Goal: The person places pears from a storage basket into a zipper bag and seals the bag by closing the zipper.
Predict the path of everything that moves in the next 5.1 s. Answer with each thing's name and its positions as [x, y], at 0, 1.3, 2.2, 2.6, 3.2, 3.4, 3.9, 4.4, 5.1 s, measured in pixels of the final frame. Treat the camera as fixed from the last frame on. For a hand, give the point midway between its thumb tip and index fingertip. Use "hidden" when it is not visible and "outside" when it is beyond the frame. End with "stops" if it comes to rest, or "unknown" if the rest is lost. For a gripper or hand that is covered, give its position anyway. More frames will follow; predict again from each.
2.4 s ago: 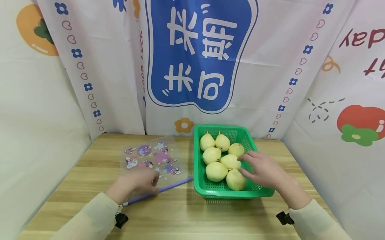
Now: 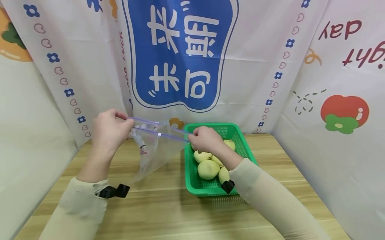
clear zipper bag with purple zip: [155, 148] [152, 163] [151, 165] [150, 165] [150, 164] [150, 164] [151, 163] [154, 164] [157, 150]
pale yellow pear: [217, 160] [217, 160] [220, 160] [219, 159] [215, 149] [206, 139] [190, 122] [170, 135] [151, 163]
left hand: [127, 122] [149, 137] [151, 138] [150, 139] [149, 139] [149, 138] [147, 138] [151, 135] [142, 123]
right hand: [188, 141] [201, 140] [212, 158] [210, 157] [205, 146] [199, 137] [184, 119] [165, 134] [174, 132]

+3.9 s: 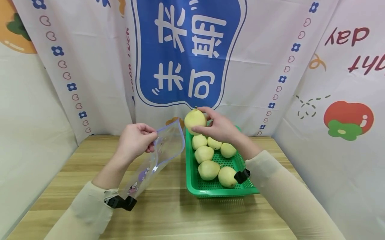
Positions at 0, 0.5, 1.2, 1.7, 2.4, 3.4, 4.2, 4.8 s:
clear zipper bag with purple zip: [155, 161] [157, 163] [161, 149] [163, 151] [165, 151] [164, 153] [164, 152] [166, 157]
pale yellow pear: [196, 122] [175, 134] [155, 162] [156, 161] [157, 161] [157, 162] [156, 161] [158, 159]
pale yellow pear: [228, 150] [228, 150] [228, 150] [228, 150] [228, 149] [226, 154] [207, 110] [165, 170]
left hand: [151, 136] [154, 134] [147, 122] [150, 125] stops
right hand: [189, 119] [169, 133] [178, 131] [205, 126] [219, 143] [218, 151] [199, 110] [176, 127]

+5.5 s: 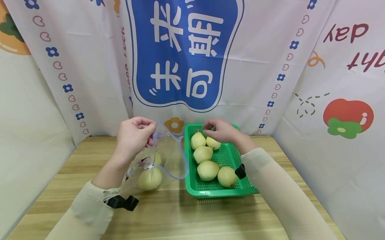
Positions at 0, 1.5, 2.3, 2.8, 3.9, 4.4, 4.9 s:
pale yellow pear: [150, 178] [149, 178] [149, 178] [150, 177] [144, 184] stops
pale yellow pear: [203, 155] [201, 158] [203, 124] [184, 125] [161, 169] stops
right hand: [198, 131] [196, 155] [198, 124] [182, 123] [194, 130] [196, 153] [197, 167]

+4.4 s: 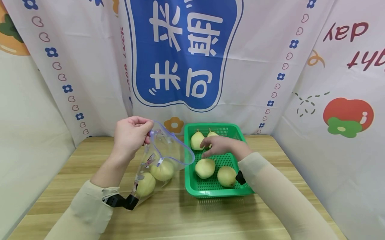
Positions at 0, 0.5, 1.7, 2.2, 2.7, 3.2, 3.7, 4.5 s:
pale yellow pear: [205, 168] [203, 168] [175, 144] [173, 160] [170, 164] stops
pale yellow pear: [227, 176] [227, 176] [227, 176] [227, 176] [227, 176] [227, 176] [226, 177] [213, 156]
right hand: [196, 153] [197, 166] [167, 143] [167, 140] [188, 134] [205, 155] [212, 170] [203, 155]

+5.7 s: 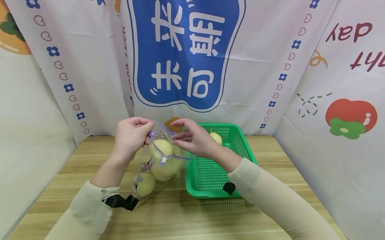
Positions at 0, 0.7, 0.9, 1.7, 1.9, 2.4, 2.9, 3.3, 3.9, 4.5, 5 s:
pale yellow pear: [162, 151] [147, 162] [148, 162] [149, 161] [149, 162] [148, 161] [150, 161] [148, 161] [146, 161] stops
pale yellow pear: [215, 139] [215, 139] [215, 139] [220, 149] [221, 152] [209, 130] [180, 133] [162, 147] [165, 150] [165, 149] [162, 149]
pale yellow pear: [199, 142] [199, 142] [199, 142] [199, 142] [199, 142] [199, 142] [199, 142] [199, 142] [199, 142] [198, 141] [209, 151]
right hand: [168, 134] [204, 120] [209, 126] [212, 148] [212, 149] [202, 130] [172, 131] [168, 132] [189, 124] [194, 139] [197, 147]

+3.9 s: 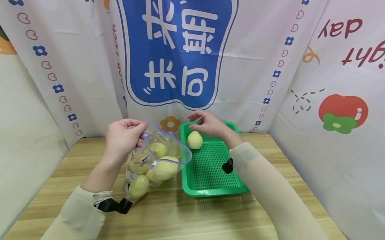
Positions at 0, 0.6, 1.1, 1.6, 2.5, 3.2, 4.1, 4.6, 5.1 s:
pale yellow pear: [139, 186] [139, 186] [138, 185] [138, 186] [138, 186] [137, 186] [131, 188] hidden hidden
pale yellow pear: [195, 140] [193, 141] [204, 150] [205, 151] [170, 132] [159, 146] hidden hidden hidden
left hand: [142, 126] [142, 126] [141, 127] [142, 127] [143, 127] [142, 127] [143, 129] [154, 173] [133, 162]
right hand: [183, 123] [190, 138] [192, 147] [196, 151] [164, 131] [152, 148] [168, 138] [170, 136] [170, 132]

